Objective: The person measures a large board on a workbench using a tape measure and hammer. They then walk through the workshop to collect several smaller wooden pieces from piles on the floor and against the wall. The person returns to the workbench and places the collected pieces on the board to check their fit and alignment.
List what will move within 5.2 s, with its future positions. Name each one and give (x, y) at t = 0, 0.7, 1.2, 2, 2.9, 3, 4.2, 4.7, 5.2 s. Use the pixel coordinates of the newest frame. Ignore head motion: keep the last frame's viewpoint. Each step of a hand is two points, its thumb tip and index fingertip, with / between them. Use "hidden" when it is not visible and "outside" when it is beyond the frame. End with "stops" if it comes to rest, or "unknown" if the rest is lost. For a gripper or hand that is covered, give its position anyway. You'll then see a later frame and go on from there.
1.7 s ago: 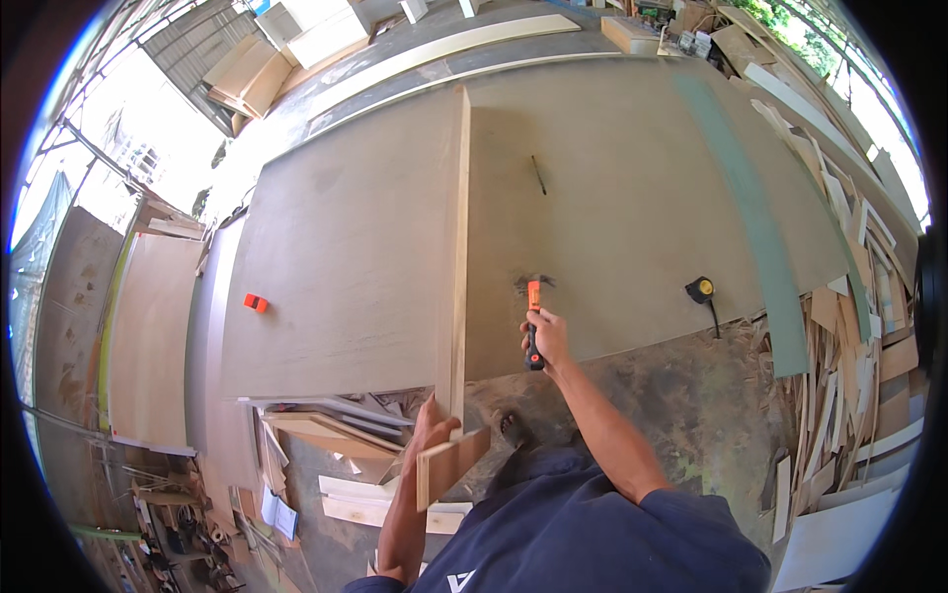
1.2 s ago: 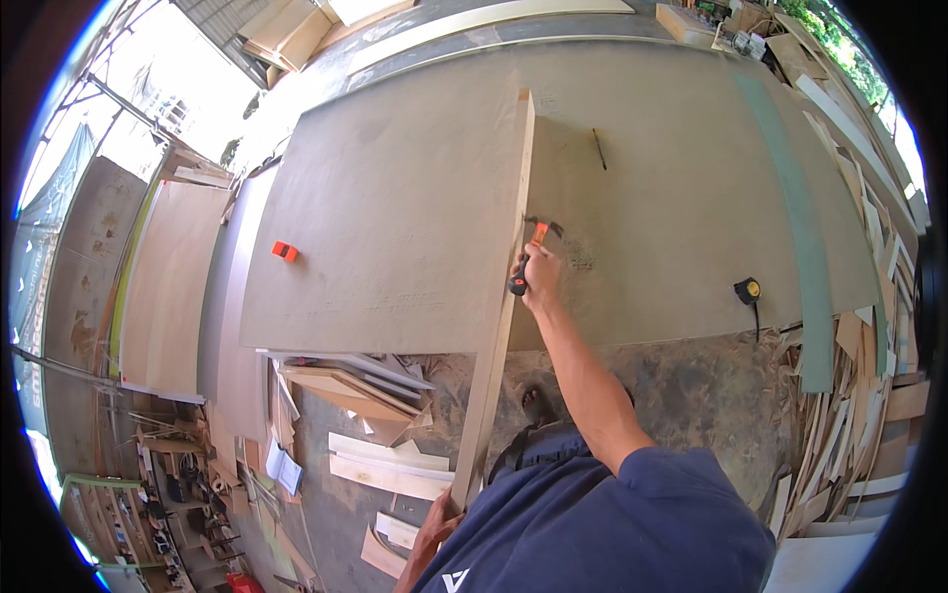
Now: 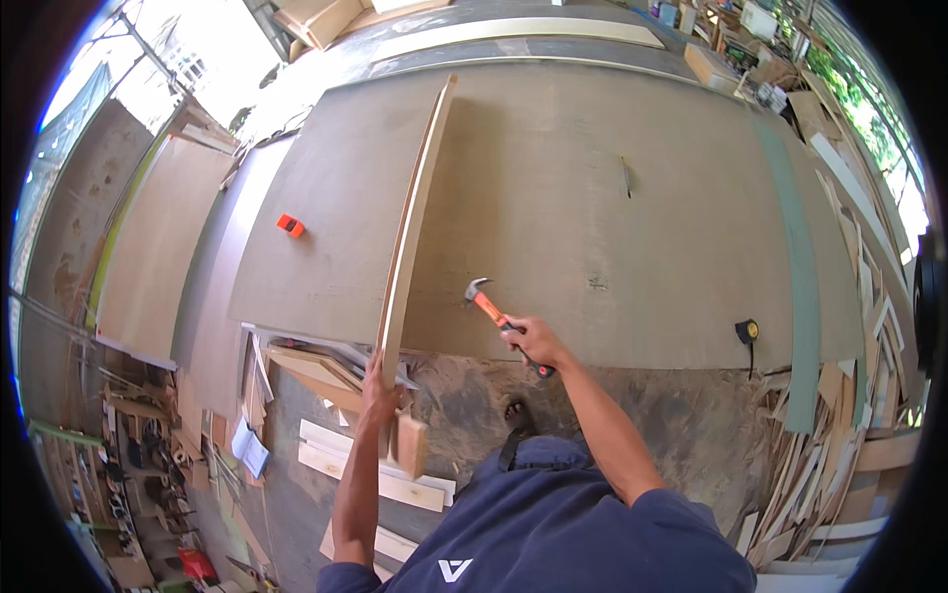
orange and black claw hammer: (498, 316) (595, 314) stops
long wooden T-shaped guide with nail holes: (406, 237) (418, 218) (394, 195) (365, 194) (368, 213) stops
black and yellow tape measure: (747, 331) (747, 331) (747, 331) (747, 331) (747, 331) (750, 328) (746, 335) (747, 335) (689, 317)
left hand: (405, 401)/(389, 364) (416, 342)/(372, 318) (392, 307)/(351, 289) (363, 303)/(327, 286) (377, 461)/(360, 473) (459, 504)/(460, 506) (508, 486)/(497, 482) (430, 435)/(417, 434) (339, 335)/(311, 341)
right hand: (503, 331)/(498, 319) (589, 340)/(603, 321) (591, 334)/(604, 322) (595, 336)/(607, 323) (683, 322)/(697, 311) (734, 323)/(756, 313) (733, 335)/(755, 320) (731, 331)/(756, 328) (677, 313)/(708, 310)

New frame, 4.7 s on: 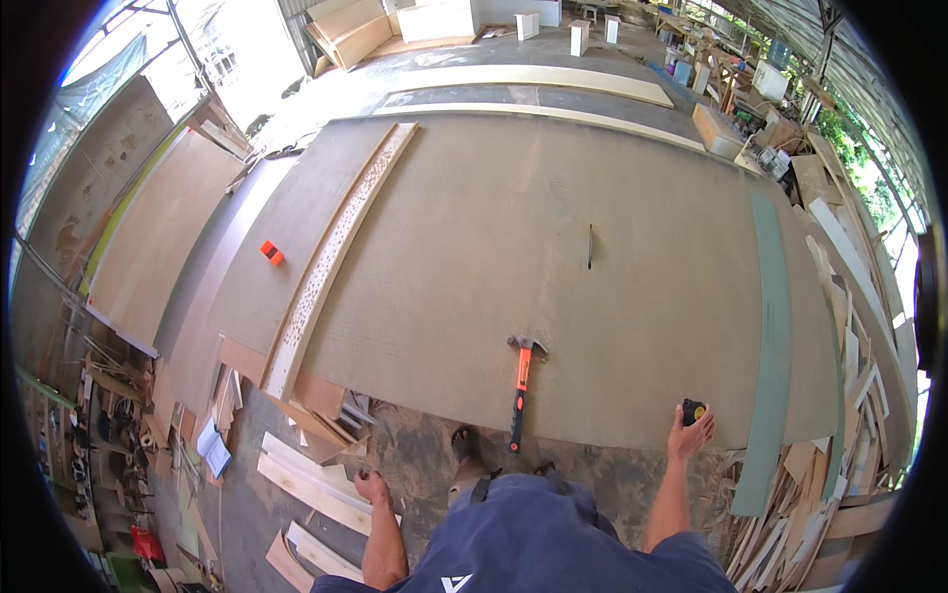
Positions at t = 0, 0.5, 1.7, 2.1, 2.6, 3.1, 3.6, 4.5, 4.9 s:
long wooden T-shaped guide with nail holes: (330, 252) (326, 247) (340, 232) (340, 232) (351, 215) (346, 208) (343, 210) (349, 211) (355, 210)
black and yellow tape measure: (693, 412) (629, 392) (514, 308) (581, 297) (652, 263) (652, 263) (665, 273) stops
left hand: (368, 469)/(357, 466) (291, 364)/(265, 364) (495, 303)/(503, 289) (480, 292)/(479, 284) (339, 230)/(342, 227) (338, 223)/(340, 220) (321, 259)/(301, 238) (307, 322)/(280, 310) (313, 327)/(282, 311)
right hand: (678, 407)/(707, 404) (618, 386)/(651, 386) (502, 315)/(519, 299) (575, 308)/(589, 299) (668, 280)/(668, 274) (665, 270)/(666, 266) stops

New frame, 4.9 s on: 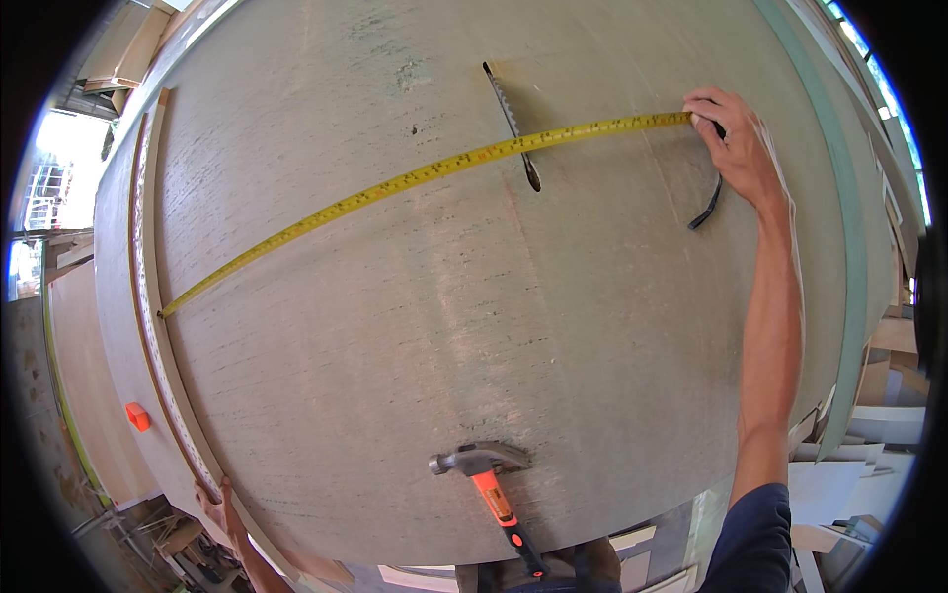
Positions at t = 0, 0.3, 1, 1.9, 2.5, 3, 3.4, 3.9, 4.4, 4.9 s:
long wooden T-shaped guide with nail holes: (148, 296) (148, 294) (146, 293) (162, 343) (165, 344) (150, 285) (151, 299) (153, 305) (152, 317) (149, 313)
left hand: (225, 480)/(193, 480) (224, 479)/(195, 481) (224, 479)/(193, 477) (231, 481)/(198, 482) (230, 476)/(198, 478) (164, 312)/(166, 298) (159, 326)/(162, 323) (157, 331)/(149, 312) (244, 509)/(205, 509) (257, 526)/(222, 518)

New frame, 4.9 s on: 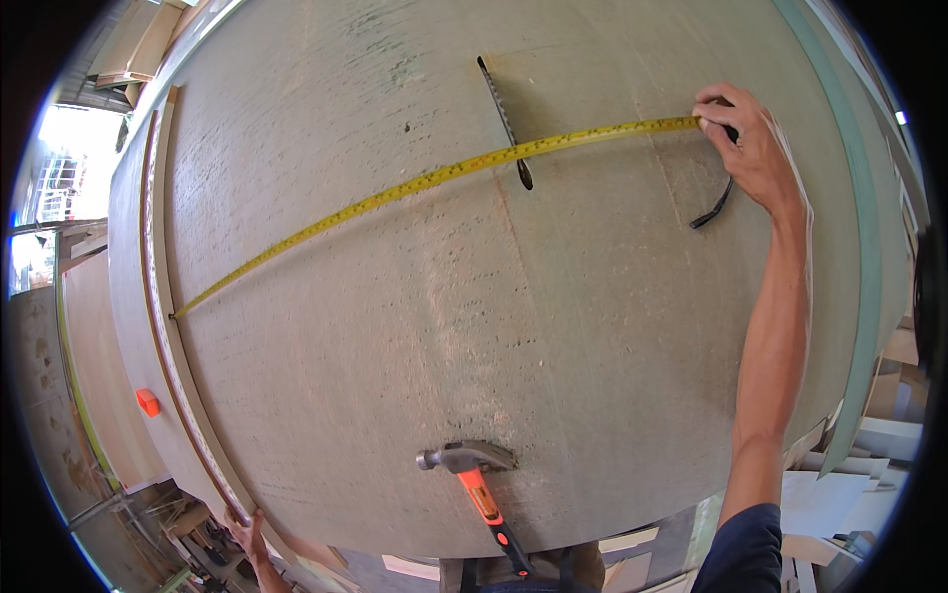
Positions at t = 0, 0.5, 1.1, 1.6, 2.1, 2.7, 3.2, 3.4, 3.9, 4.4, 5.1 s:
orange and black claw hammer: (480, 498) (480, 498) (480, 498) (480, 498) (480, 498) (480, 498) (480, 498) (480, 498) (480, 498) (563, 441) (192, 434)
long wooden T-shaped guide with nail holes: (160, 304) (160, 304) (160, 304) (161, 304) (161, 305) (147, 372) (163, 431) (149, 411) (135, 402) (139, 393) (138, 390)
black and yellow tape measure: (723, 127) (721, 127) (723, 128) (722, 128) (724, 129) (751, 267) (392, 516) (203, 490) (200, 475) stops
left hand: (259, 511)/(226, 502) (260, 513)/(227, 502) (261, 514)/(228, 499) (261, 515)/(228, 500) (260, 516)/(230, 498) (262, 490)/(219, 477) (243, 442)/(200, 424) (233, 434)/(203, 422) (240, 440)/(190, 427) (243, 446)/(200, 415) (247, 449)/(201, 416)
right hand: (708, 119)/(706, 111) (707, 116)/(702, 110) (708, 118)/(701, 111) (706, 118)/(700, 112) (711, 119)/(704, 111) (750, 270)/(746, 246) (362, 524)/(382, 499) (196, 491)/(182, 475) (193, 471)/(178, 444) (552, 475)/(577, 471) (218, 457)/(215, 438)

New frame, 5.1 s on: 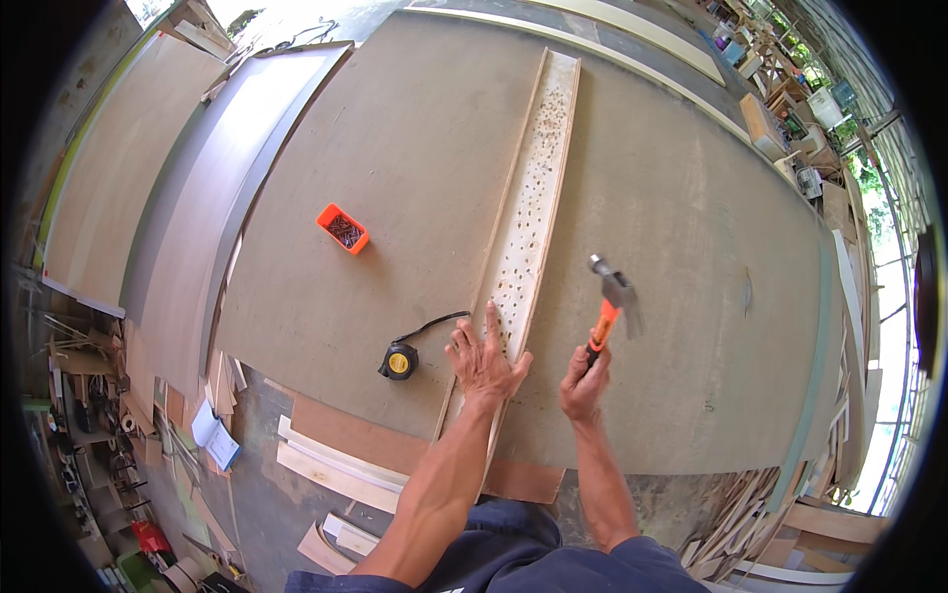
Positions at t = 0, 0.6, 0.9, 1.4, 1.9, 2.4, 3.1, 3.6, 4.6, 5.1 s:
orange and black claw hammer: (604, 320) (557, 284) (545, 284) (589, 115) (548, 143) (504, 165) (427, 227) stops
long wooden T-shaped guide with nail holes: (526, 234) (526, 225) (524, 216) (520, 223) (524, 222) (532, 206) (539, 258) (581, 254) stops
long green board strip: (819, 363) (819, 363) (819, 363) (819, 363) (819, 363) (819, 363) (819, 363) (819, 363) (798, 389) (795, 374)
left hand: (523, 361)/(486, 304) (523, 358)/(485, 304) (522, 360)/(484, 306) (523, 363)/(486, 309) (528, 360)/(490, 306) (523, 354)/(485, 308) (507, 339)/(473, 295) (581, 406)/(565, 386) (758, 479)/(751, 480) (761, 471)/(759, 470)
right hand: (578, 352)/(590, 335) (554, 324)/(562, 313) (552, 321)/(557, 322) (565, 155)/(587, 140) (545, 179)/(559, 158) (494, 213)/(512, 183) (650, 525)/(648, 521) (603, 579)/(602, 576) (767, 493)/(764, 492) (773, 476)/(773, 474)

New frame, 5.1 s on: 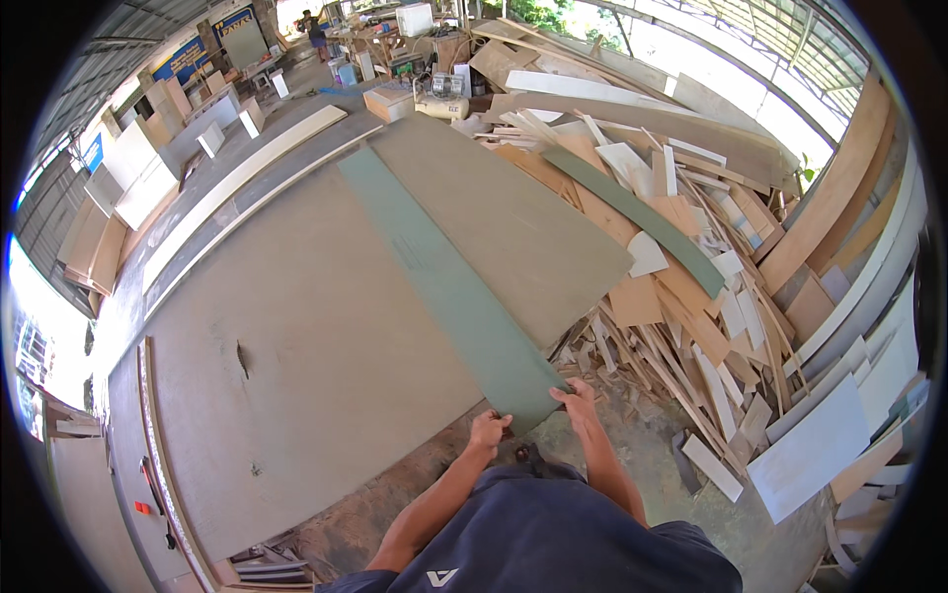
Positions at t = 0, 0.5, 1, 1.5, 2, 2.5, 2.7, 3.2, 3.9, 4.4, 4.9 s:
long green board strip: (444, 282) (446, 289) (539, 266) (630, 239) (612, 233) (612, 233) (612, 233) (612, 233) (612, 233) hidden hidden
left hand: (510, 414)/(509, 414) (515, 422)/(513, 424) (576, 402)/(575, 404) (618, 270)/(612, 267) (596, 241)/(582, 233) (597, 245)/(586, 237) (598, 244)/(589, 237) (617, 251)/(600, 233) outside outside outside
right hand: (552, 392)/(556, 386) (535, 372)/(555, 373) (622, 351)/(636, 357) (690, 284)/(695, 287) (694, 270)/(700, 270) (687, 241)/(695, 240) (686, 213)/(688, 211) (663, 296)/(661, 284) (611, 420)/(614, 417) (490, 509)/(490, 501) outside

